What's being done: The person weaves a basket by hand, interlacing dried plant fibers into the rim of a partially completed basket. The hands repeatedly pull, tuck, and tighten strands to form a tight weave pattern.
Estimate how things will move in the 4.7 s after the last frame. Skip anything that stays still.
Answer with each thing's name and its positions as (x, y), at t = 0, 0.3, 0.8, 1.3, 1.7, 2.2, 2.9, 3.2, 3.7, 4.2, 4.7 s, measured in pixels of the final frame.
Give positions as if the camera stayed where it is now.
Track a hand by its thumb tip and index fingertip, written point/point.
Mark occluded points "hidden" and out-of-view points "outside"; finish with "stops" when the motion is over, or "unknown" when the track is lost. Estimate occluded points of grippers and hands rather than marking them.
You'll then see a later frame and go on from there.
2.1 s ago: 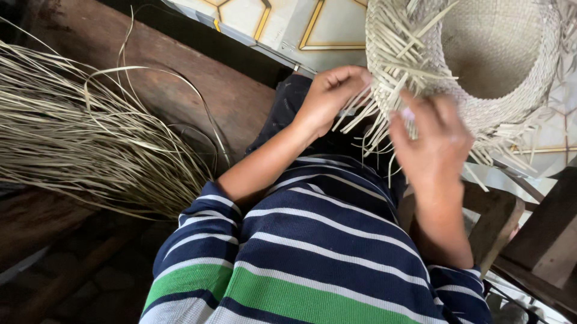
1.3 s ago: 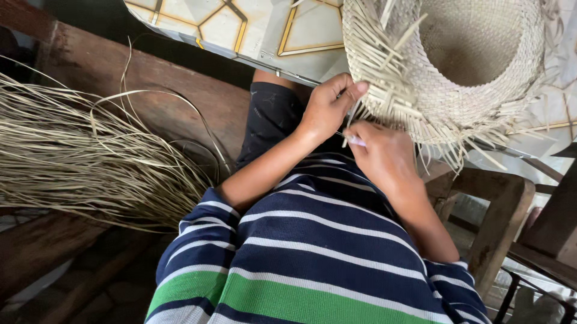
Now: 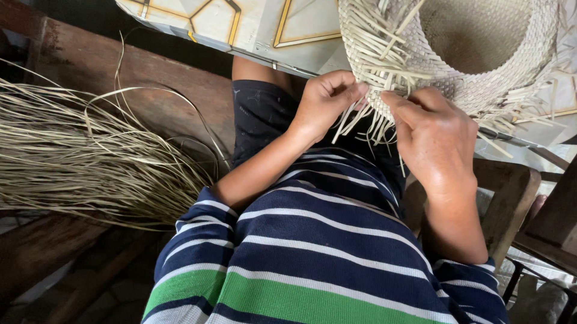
partly woven straw basket: (453, 52) (453, 52) (450, 53) (444, 53) (439, 47) (437, 48) (431, 50) stops
left hand: (366, 87)/(365, 93) (369, 92)/(361, 99) (368, 97)/(362, 105) (364, 96)/(367, 92) (361, 93)/(350, 100) (364, 94)/(357, 95) (338, 75)/(351, 86) (335, 73)/(349, 83) (342, 80)/(344, 88) (340, 94)/(340, 95) (340, 93)/(338, 98)
right hand: (401, 107)/(385, 96) (413, 113)/(383, 91) (413, 103)/(378, 96) (413, 92)/(380, 97) (398, 82)/(372, 88) (399, 84)/(377, 90) (384, 93)/(373, 94) (369, 92)/(375, 87) (376, 95)/(366, 89) (390, 92)/(363, 91) (393, 86)/(360, 95)

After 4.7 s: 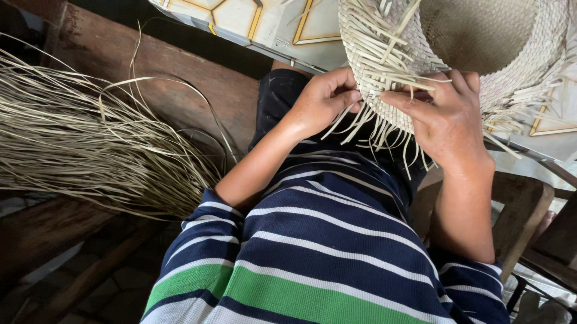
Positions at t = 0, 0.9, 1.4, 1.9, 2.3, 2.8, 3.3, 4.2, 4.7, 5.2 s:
partly woven straw basket: (455, 54) (457, 54) (455, 55) (456, 57) (458, 59) (462, 62) (459, 61) (466, 62) (467, 68) (467, 67)
small lilac pen-like tool: hidden (435, 119) hidden hidden hidden hidden hidden (446, 159) (436, 153) (437, 171)
left hand: (359, 94)/(357, 98) (371, 104)/(377, 91) (366, 94)/(369, 105) (374, 105)/(372, 108) (374, 102)/(378, 102) (376, 114)/(376, 110) (382, 116)/(380, 109) (397, 117)/(394, 117) (405, 128)/(402, 129) (407, 128)/(401, 129)
right hand: (414, 90)/(381, 96) (402, 108)/(395, 105) (400, 113)/(394, 109) (407, 126)/(395, 118) (402, 118)/(401, 112) (403, 121)/(399, 119) (402, 124)/(402, 117) (409, 134)/(409, 130) (412, 131)/(415, 132) (418, 138)/(424, 141)

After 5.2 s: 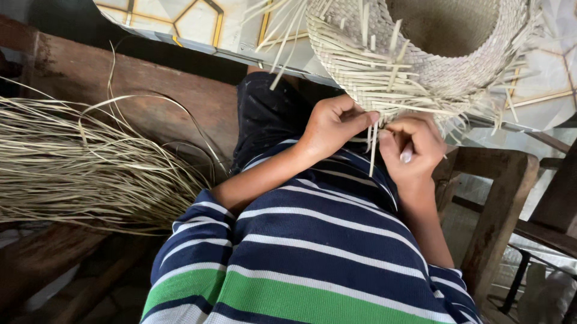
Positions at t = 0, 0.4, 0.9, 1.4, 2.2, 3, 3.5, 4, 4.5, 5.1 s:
partly woven straw basket: (422, 49) (420, 50) (420, 50) (416, 50) (416, 45) (395, 43) (381, 43) (379, 42) (374, 43) (369, 46)
small lilac pen-like tool: (407, 155) (400, 144) (399, 147) (406, 146) (400, 142) hidden hidden hidden hidden hidden
left hand: (376, 116)/(370, 117) (375, 120)/(369, 119) (374, 118)/(367, 120) (373, 120)/(368, 123) (368, 116)/(361, 112) (335, 97)/(337, 100) (323, 98)/(312, 106) (321, 99)/(316, 104) stops
right hand: (385, 125)/(390, 127) (381, 124)/(387, 125) (378, 120)/(387, 126) (375, 127)/(382, 129) (371, 123)/(372, 127) (465, 1)/(422, 8) (386, 52)/(377, 33) (379, 63)/(373, 39) (375, 47)/(368, 46) (351, 47)/(359, 57)

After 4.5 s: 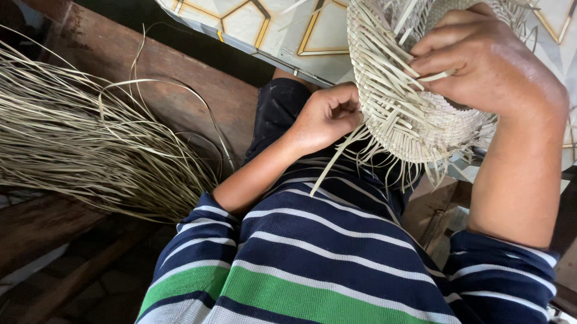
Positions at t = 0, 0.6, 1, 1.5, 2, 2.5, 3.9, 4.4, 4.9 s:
partly woven straw basket: (424, 72) (421, 73) (423, 74) (429, 75) (434, 78) (438, 80) (446, 81) (447, 78) (449, 75)
left hand: (362, 115)/(359, 119) (362, 113)/(359, 118) (363, 115)/(360, 118) (359, 95)/(366, 105) (360, 95)/(355, 113) (361, 92)/(344, 109) (357, 90)/(345, 103) (357, 92)/(353, 100) (351, 95)/(350, 88)
right hand: (420, 75)/(415, 73) (403, 72)/(408, 82) (402, 77)/(407, 82) (407, 78)/(383, 87) (402, 76)/(387, 86) (395, 95)/(376, 92) (379, 79)/(382, 75) (373, 81)/(378, 79) (368, 82)/(373, 78)

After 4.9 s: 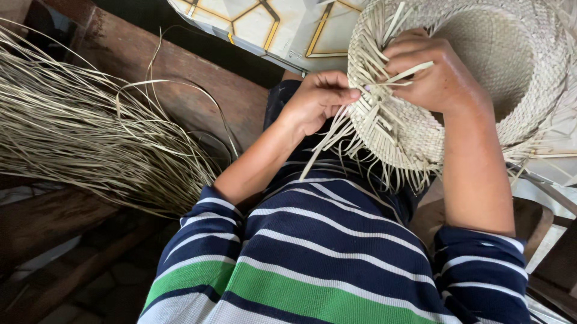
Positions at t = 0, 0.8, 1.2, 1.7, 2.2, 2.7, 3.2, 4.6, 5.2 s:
left hand: (358, 97)/(357, 90) (324, 114)/(341, 110) (318, 80)/(314, 58) (345, 109)/(351, 97) (351, 99)/(354, 96) (352, 101)/(354, 100) (352, 102)/(353, 100) (353, 95)/(353, 83) (352, 97)/(354, 98)
right hand: (375, 83)/(380, 80) (389, 64)/(397, 70) (393, 63)/(396, 65) (382, 73)/(397, 62) (384, 70)/(402, 64) (397, 66)/(402, 64) (390, 66)/(401, 67) (383, 72)/(392, 69) (378, 82)/(393, 83)

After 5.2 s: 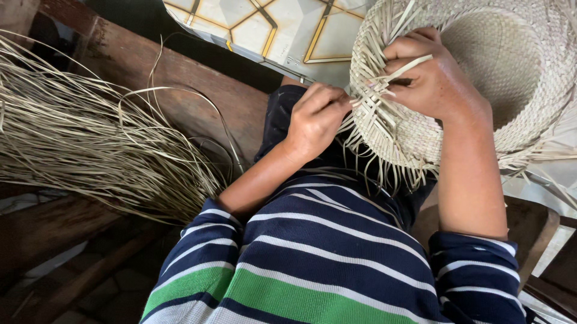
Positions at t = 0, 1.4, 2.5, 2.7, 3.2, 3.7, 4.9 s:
partly woven straw basket: (463, 76) (469, 70) (479, 71) (480, 69) (469, 70) (466, 68) (459, 74)
small lilac pen-like tool: hidden hidden (440, 42) (450, 40) (481, 28) (468, 27) (436, 146)
left hand: (350, 101)/(352, 102) (353, 100)/(345, 108) (366, 77)/(362, 81) (365, 79)/(360, 84) (364, 89)/(358, 97) (354, 107)/(364, 96) (361, 116)/(366, 105)
right hand: (377, 85)/(392, 86) (379, 85)/(371, 77) (375, 67)/(395, 84) (395, 53)/(412, 57) (425, 23)/(403, 41) (407, 25)/(394, 42) (430, 146)/(435, 134)

